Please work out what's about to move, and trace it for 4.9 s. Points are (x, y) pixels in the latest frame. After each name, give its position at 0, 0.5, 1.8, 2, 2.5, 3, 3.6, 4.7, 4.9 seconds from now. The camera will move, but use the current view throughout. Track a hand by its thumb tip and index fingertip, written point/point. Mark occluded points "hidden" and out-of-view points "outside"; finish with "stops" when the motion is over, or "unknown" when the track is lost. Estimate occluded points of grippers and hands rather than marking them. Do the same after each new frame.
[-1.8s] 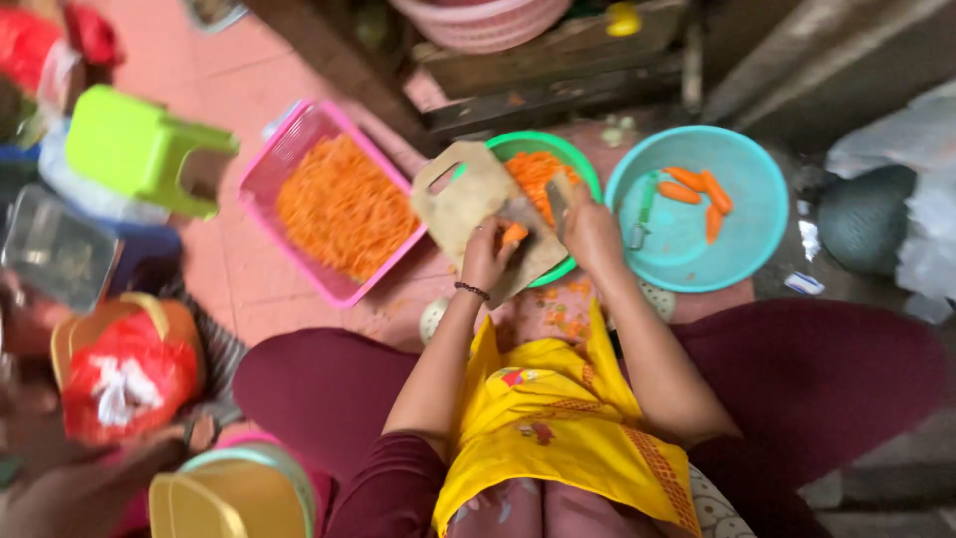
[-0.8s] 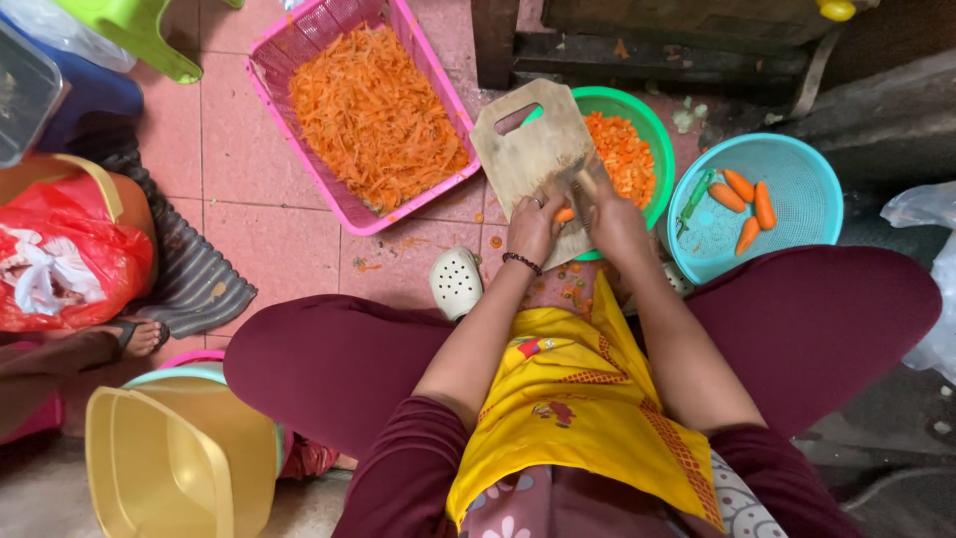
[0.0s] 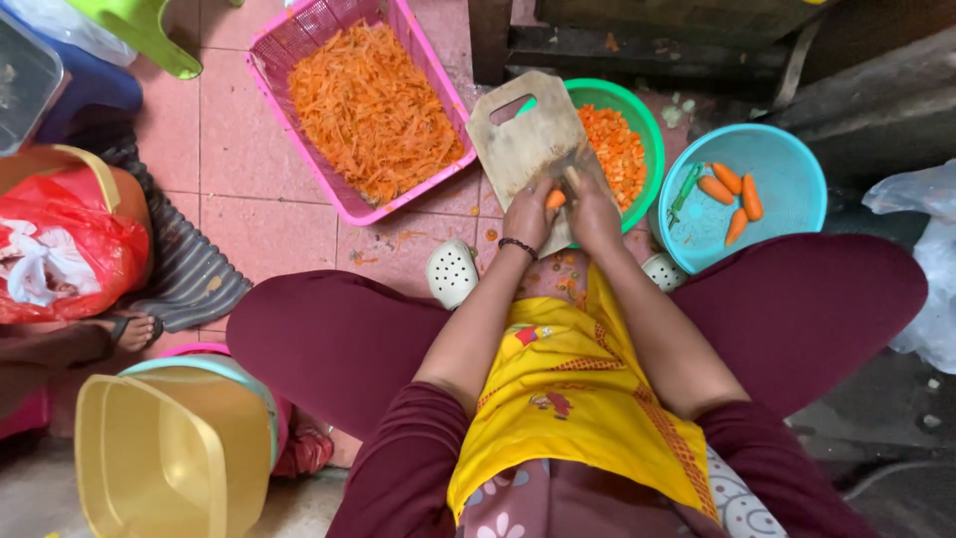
crinkle cutter with wooden handle: (571, 181) (579, 180) (565, 180) (557, 172) (547, 177) (553, 174) (578, 171) (562, 177) (560, 171)
peeled carrot piece: (556, 199) (552, 196) (543, 182) (544, 193) (545, 199) (546, 199) (552, 193) (549, 198) (548, 188)
left hand: (554, 207)/(553, 187) (549, 189)/(549, 175) (549, 191)/(541, 175) (544, 188)/(540, 177) (545, 189)/(540, 183) (543, 194)/(538, 185) (541, 190)/(547, 177) (542, 204)/(547, 191) (541, 199)/(547, 187)
right hand: (577, 200)/(578, 181) (584, 197)/(594, 184) (568, 189)/(581, 163) (561, 185)/(569, 169) (551, 198)/(558, 182) (556, 192)/(564, 177) (581, 187)/(592, 172) (569, 193)/(574, 175) (566, 194)/(569, 177)

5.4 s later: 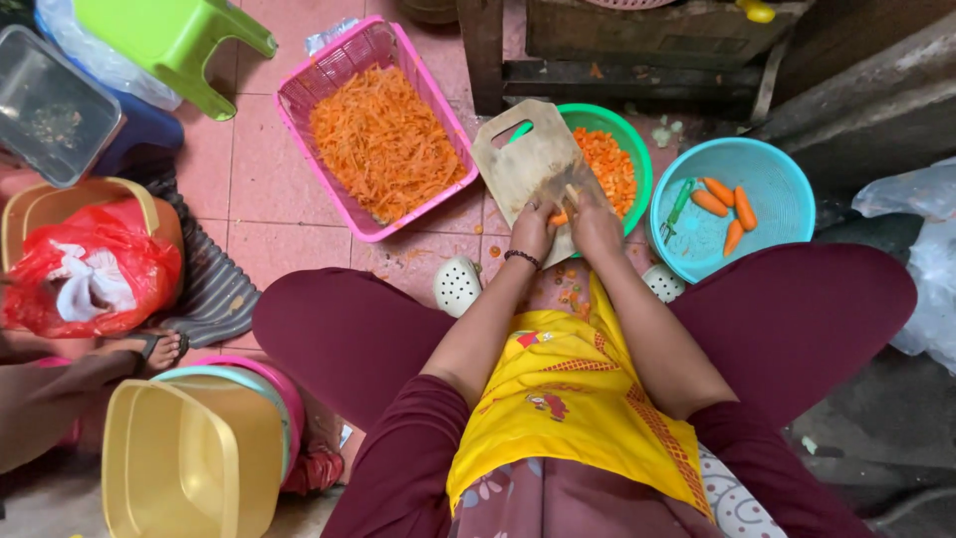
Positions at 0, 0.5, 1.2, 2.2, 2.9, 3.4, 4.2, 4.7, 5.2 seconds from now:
crinkle cutter with wooden handle: (569, 199) (571, 194) (565, 194) (547, 216) (559, 185) (559, 192) (552, 193) (597, 190) (583, 190)
peeled carrot piece: (557, 220) (562, 215) (594, 191) (531, 179) (554, 208) (554, 212) (552, 216) (558, 221) (560, 209)
left hand: (554, 225)/(556, 214) (561, 219)/(559, 210) (551, 211)/(552, 208) (521, 170)/(505, 158) (550, 206)/(547, 195) (551, 210)/(546, 200) (547, 210)/(543, 205) (550, 213)/(563, 204) (554, 220)/(547, 201)
right hand: (578, 213)/(582, 205) (577, 213)/(580, 201) (565, 214)/(572, 202) (552, 230)/(554, 214) (567, 204)/(571, 198) (564, 210)/(573, 195) (559, 219)/(564, 208) (598, 201)/(610, 187) (588, 205)/(594, 197)

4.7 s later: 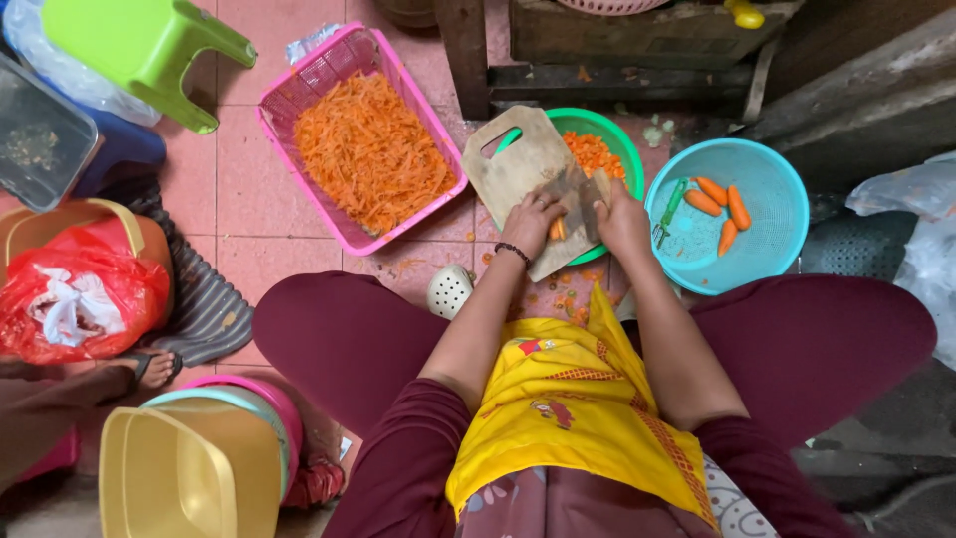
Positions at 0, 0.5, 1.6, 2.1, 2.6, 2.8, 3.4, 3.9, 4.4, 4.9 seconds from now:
wooden cutting board: (532, 191) (532, 191) (532, 191) (532, 191) (532, 191) (532, 191) (532, 191) (532, 191) (580, 150) (594, 148)
crinkle cutter with wooden handle: (596, 194) (581, 195) (565, 184) (559, 189) (555, 194) (564, 191) (554, 180) (596, 172) (738, 168) (707, 192)
peeled carrot piece: (557, 227) (559, 215) (557, 204) (555, 205) (551, 207) (547, 206) (547, 196) (575, 185) hidden hidden
left hand: (549, 219)/(562, 209) (552, 226)/(545, 207) (556, 212)/(557, 204) (552, 211)/(552, 203) (555, 206)/(549, 201) (545, 210)/(545, 203) (550, 203)/(546, 200) (570, 198)/(575, 181) (616, 171)/(630, 136) (609, 176)/(612, 152)
right hand: (597, 206)/(609, 191) (587, 210)/(593, 201) (571, 207)/(574, 195) (566, 209)/(570, 198) (562, 211)/(569, 192) (567, 205)/(578, 189) (563, 204)/(566, 192) (599, 186)/(606, 173) (734, 169)/(759, 166) (707, 194)/(720, 186)

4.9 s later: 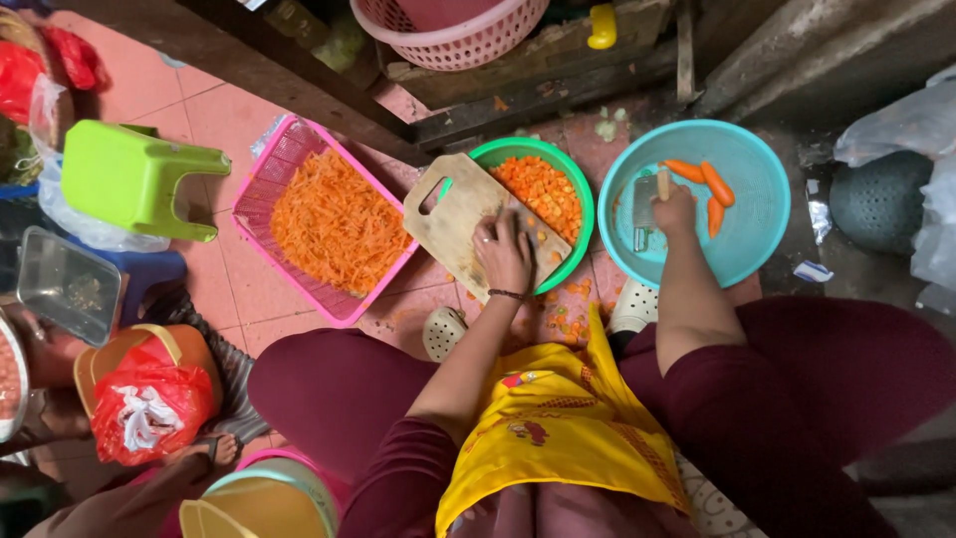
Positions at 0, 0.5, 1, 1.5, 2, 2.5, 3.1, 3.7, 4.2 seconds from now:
wooden cutting board: (484, 229) (473, 229) (487, 234) (488, 222) (490, 220) (472, 225) (480, 234) (466, 255) (466, 255)
crinkle cutter with wooden handle: (651, 194) (607, 157) (482, 239) (474, 234) (459, 241) (451, 246) (449, 258) (532, 253) (531, 251)
left hand: (525, 233)/(518, 213) (525, 213)/(531, 200) (451, 216)/(454, 215) (449, 215)/(452, 219) (438, 229)/(433, 234) (433, 232)/(425, 238) (440, 241)/(431, 245) (482, 263)/(475, 243) (503, 270)/(502, 257)
right hand: (651, 197)/(663, 184) (608, 161)/(623, 160) (666, 199)/(678, 192) (646, 212)/(649, 207) (650, 178)/(656, 181) (506, 243)/(510, 229) (526, 225)/(534, 209) (528, 253)/(541, 225) (540, 263)/(540, 246)

